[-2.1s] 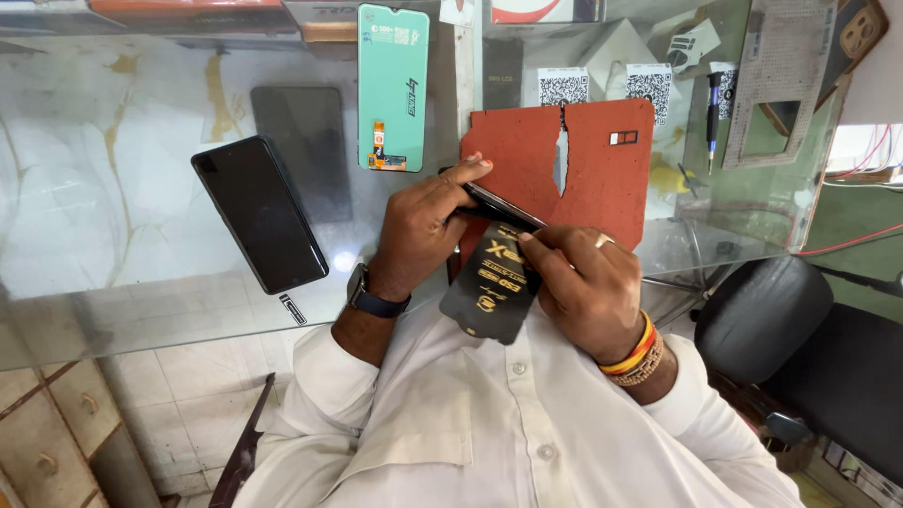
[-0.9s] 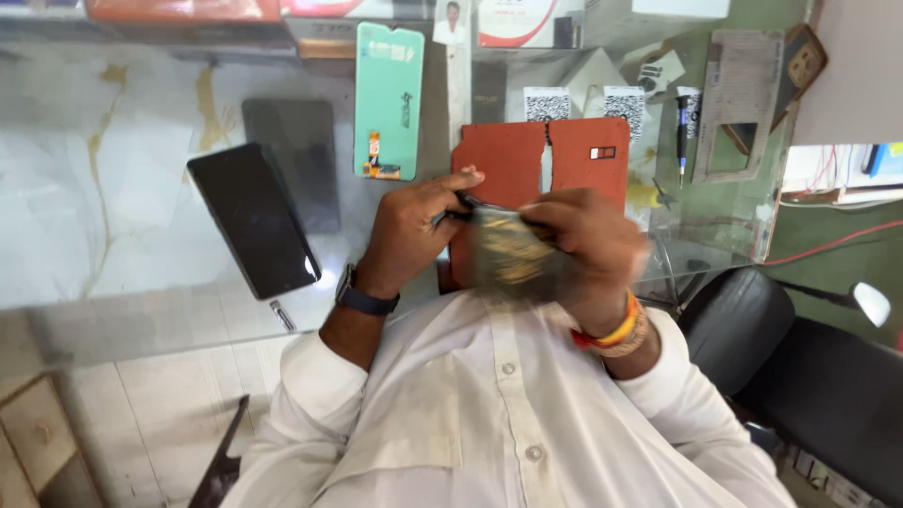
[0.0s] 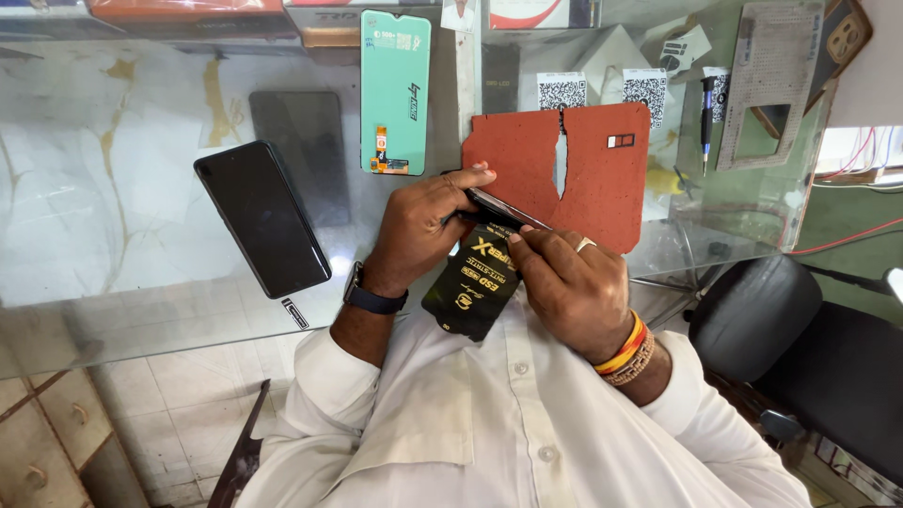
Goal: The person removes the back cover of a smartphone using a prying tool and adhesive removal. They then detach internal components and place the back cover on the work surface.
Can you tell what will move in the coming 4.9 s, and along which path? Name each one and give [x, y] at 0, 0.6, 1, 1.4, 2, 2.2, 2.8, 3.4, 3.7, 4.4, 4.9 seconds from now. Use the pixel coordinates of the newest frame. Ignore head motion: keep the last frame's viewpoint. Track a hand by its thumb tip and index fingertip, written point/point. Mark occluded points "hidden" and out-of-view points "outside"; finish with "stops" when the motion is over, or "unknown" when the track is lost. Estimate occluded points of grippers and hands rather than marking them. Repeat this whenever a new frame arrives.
black smartphone with loose back cover: [508, 210] [490, 198] [523, 242] [520, 218] [574, 237] [578, 236] [572, 248] [546, 224] [550, 221] [552, 223] [552, 228]
black plastic prying card with gold print: [476, 279] [452, 248] [658, 207] [618, 273] [651, 276] [683, 268] [676, 279] [635, 282] [626, 264] [610, 273] [550, 251]
left hand: [470, 216]/[474, 207] [483, 215]/[479, 202] [479, 223]/[482, 227] [500, 226]/[504, 223] [579, 266]/[591, 183] [586, 267]/[602, 196] [567, 257]/[608, 226] [569, 237]/[598, 220] [553, 237]/[569, 163] [532, 182]/[512, 193] [536, 191]/[514, 200]
right hand: [526, 250]/[514, 235] [521, 238]/[510, 220] [609, 235]/[625, 218] [591, 251]/[605, 246] [622, 264]/[640, 260] [639, 266]/[653, 261] [621, 272]/[635, 264] [603, 255]/[612, 248] [595, 251]/[606, 245] [587, 258]/[596, 249] [593, 267]/[583, 248]

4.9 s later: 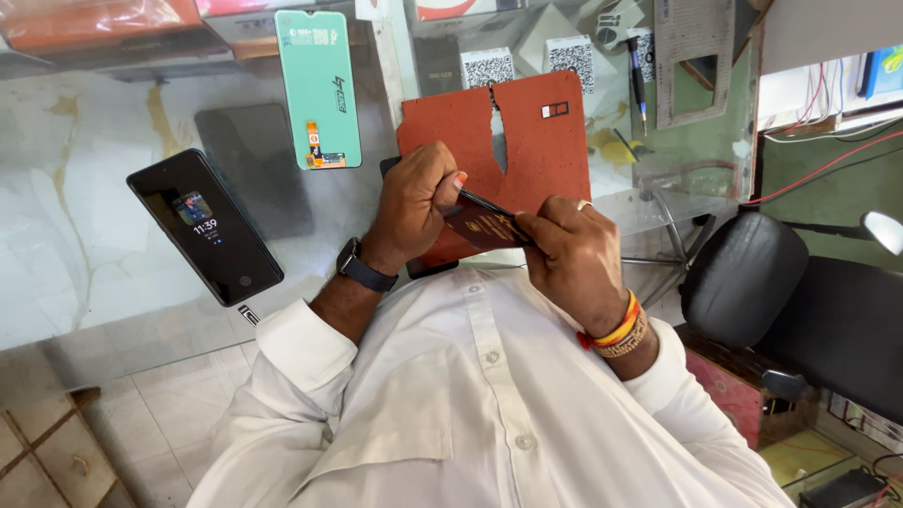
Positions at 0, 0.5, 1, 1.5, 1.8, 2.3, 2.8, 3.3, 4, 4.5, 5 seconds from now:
black smartphone with loose back cover: [484, 205] [479, 209] [475, 215] [465, 211] [464, 211] [471, 215] [475, 220] [480, 221] [486, 221] [472, 223] [478, 229]
black plastic prying card with gold print: [487, 227] [562, 276] [538, 298] [548, 286] [553, 296] [533, 291] [523, 293] [494, 265] [560, 271] [554, 285] [562, 279]
left hand: [462, 170]/[444, 182] [446, 167]/[434, 182] [465, 203]/[460, 194] [469, 222]/[476, 230] [469, 217]/[474, 228] [479, 227]/[480, 233] [494, 241]/[487, 238] [484, 229]/[481, 220] [486, 222]/[486, 205] [470, 222]/[475, 209] [478, 233]/[491, 211]
right hand: [531, 237]/[516, 219] [538, 248]/[537, 234] [515, 279]/[520, 247] [515, 258]/[526, 245] [526, 268]/[536, 252] [522, 269]/[531, 250] [514, 301]/[533, 255] [523, 274]/[512, 245] [542, 249]/[546, 239] [531, 267]/[543, 253] [546, 271]/[546, 252]

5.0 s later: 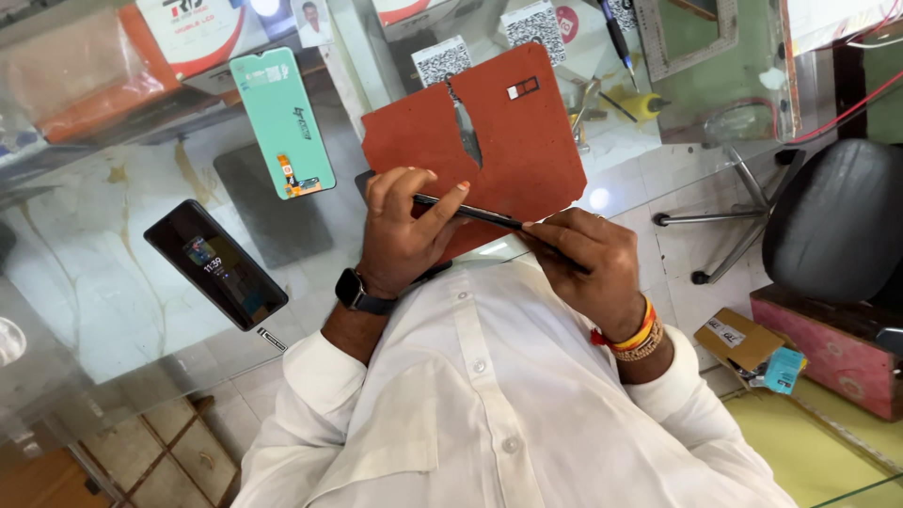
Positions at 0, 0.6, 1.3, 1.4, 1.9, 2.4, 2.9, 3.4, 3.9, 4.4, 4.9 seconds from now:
black smartphone with loose back cover: [460, 210] [459, 202] [450, 199] [450, 199] [456, 194] [448, 204] [449, 206] [443, 199] [439, 193] [440, 186] [436, 194]
black plastic prying card with gold print: [553, 251] [520, 239] [487, 213] [486, 213] [540, 189] [533, 262] [496, 256] [444, 230] [452, 209] [579, 227] [536, 255]
left hand: [464, 214]/[466, 189] [468, 210]/[435, 179] [467, 207]/[421, 171] [467, 207]/[419, 168] [463, 203]/[415, 174] [452, 210]/[402, 185] [454, 212]/[404, 186] [444, 202]/[407, 184] [449, 200]/[406, 180] [428, 180]/[380, 168] [436, 188]/[385, 175]
right hand: [538, 244]/[528, 224] [527, 231]/[511, 213] [491, 208]/[478, 203] [489, 208]/[475, 202] [518, 186]/[530, 186] [515, 252]/[520, 233] [496, 253]/[498, 229] [482, 225]/[472, 217] [471, 210]/[461, 210] [533, 205]/[541, 201] [510, 226]/[517, 213]

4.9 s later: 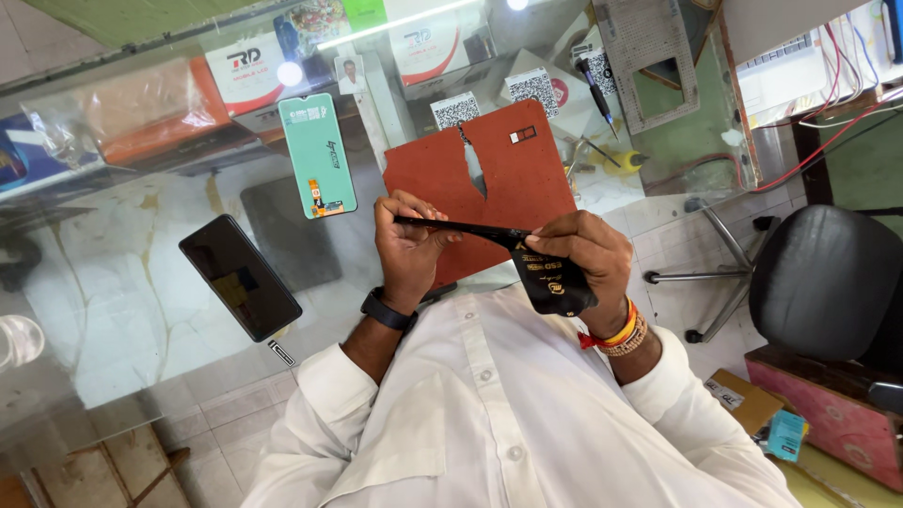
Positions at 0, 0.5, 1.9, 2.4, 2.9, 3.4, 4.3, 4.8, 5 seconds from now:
black smartphone with loose back cover: [460, 227] [464, 229] [472, 250] [475, 251] [478, 249] [478, 252] [468, 247] [466, 238] [478, 240]
black plastic prying card with gold print: [552, 277] [528, 282] [539, 283] [526, 288] [525, 288] [500, 283] [469, 261] [490, 251] [543, 248]
left hand: [460, 222]/[417, 209] [461, 225]/[415, 212] [471, 253]/[432, 234] [478, 257]/[436, 236] [483, 256]/[439, 234] [481, 261]/[438, 238] [470, 246]/[441, 235] [469, 239]/[438, 228] [477, 248]/[433, 227]
right hand: [528, 252]/[535, 239] [519, 261]/[520, 241] [542, 286]/[528, 261] [536, 294]/[519, 263] [538, 289]/[523, 260] [528, 284]/[508, 262] [500, 264]/[484, 249] [497, 250]/[487, 242] [531, 245]/[544, 246]

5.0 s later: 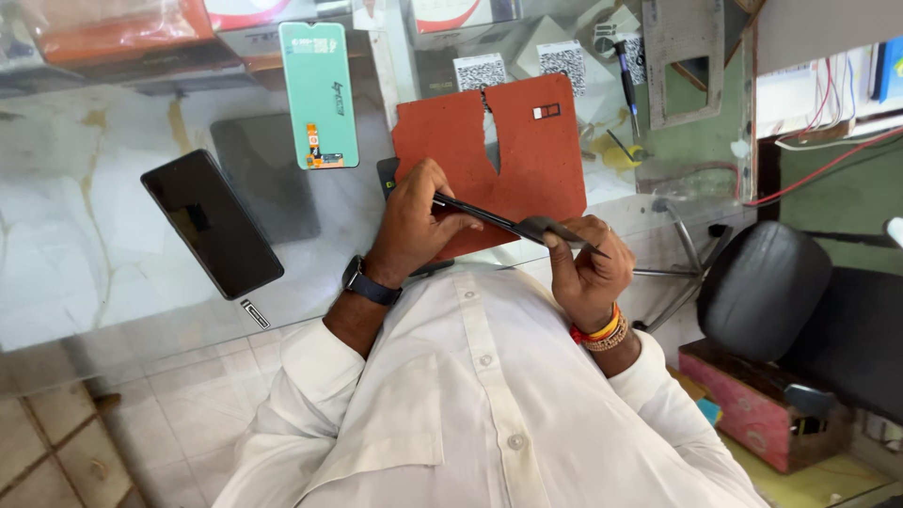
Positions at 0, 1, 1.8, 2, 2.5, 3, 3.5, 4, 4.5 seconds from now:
black smartphone with loose back cover: [487, 216] [475, 231] [480, 239] [471, 229] [463, 186] [453, 187] [444, 196] [449, 200] [450, 204]
black plastic prying card with gold print: [557, 233] [529, 283] [537, 299] [569, 290] [573, 246] [522, 253] [556, 218] [574, 258] [532, 259]
left hand: [484, 224]/[443, 195] [472, 233]/[433, 208] [474, 241]/[440, 214] [462, 227]/[426, 204] [456, 187]/[423, 170] [445, 184]/[447, 182] [435, 196]/[423, 202] [427, 202]/[428, 204] [437, 204]/[429, 205]
right hand: [546, 229]/[559, 231] [526, 277]/[528, 258] [531, 290]/[530, 264] [550, 271]/[551, 255] [538, 219]/[553, 198] [507, 226]/[508, 199] [555, 207]/[553, 201] [556, 228]/[562, 220] [494, 230]/[502, 209]

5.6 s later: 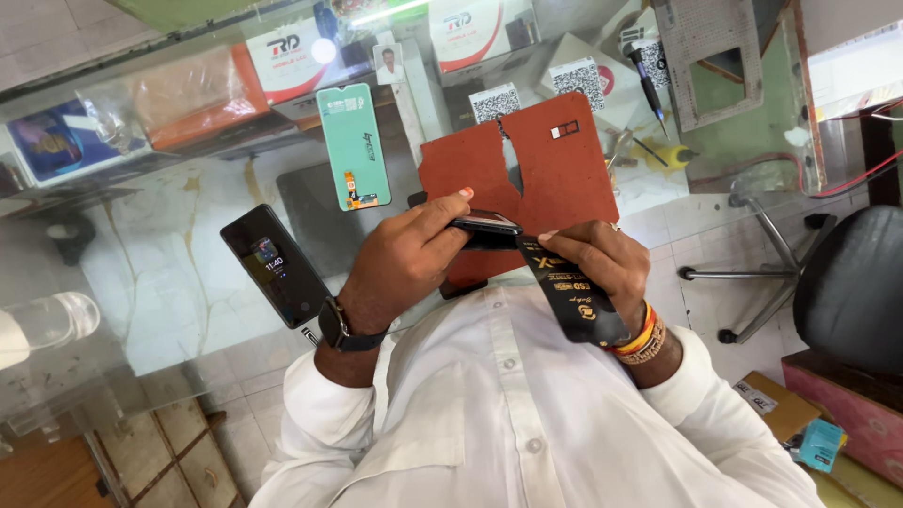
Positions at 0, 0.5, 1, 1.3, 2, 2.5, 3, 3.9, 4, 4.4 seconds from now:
black smartphone with loose back cover: [480, 229] [476, 237] [481, 227] [480, 230] [464, 221] [471, 229] [478, 225] [484, 177] [484, 177] [488, 212]
black plastic prying card with gold print: [573, 291] [533, 293] [489, 283] [611, 253] [554, 154] stops
yellow squeeze bottle with needle tip: [669, 158] [669, 158] [669, 158] [669, 158] [669, 158] [669, 158] [679, 172] [644, 203] [630, 191] [616, 181]
left hand: [459, 232]/[455, 230] [452, 238]/[450, 235] [457, 233]/[455, 229] [448, 230]/[453, 229] [440, 225]/[452, 221] [438, 236]/[462, 226] [455, 232]/[459, 230] [472, 196]/[462, 191] [472, 197]/[465, 192] [469, 220]/[469, 214]
right hand: [542, 265]/[546, 234] [520, 271]/[522, 238] [519, 251]/[509, 233] [572, 229]/[582, 223] [762, 210]/[774, 226] [669, 134]/[721, 123] [658, 145]/[705, 133] [624, 213]/[663, 185] [613, 202]/[641, 170] [608, 192]/[607, 160]

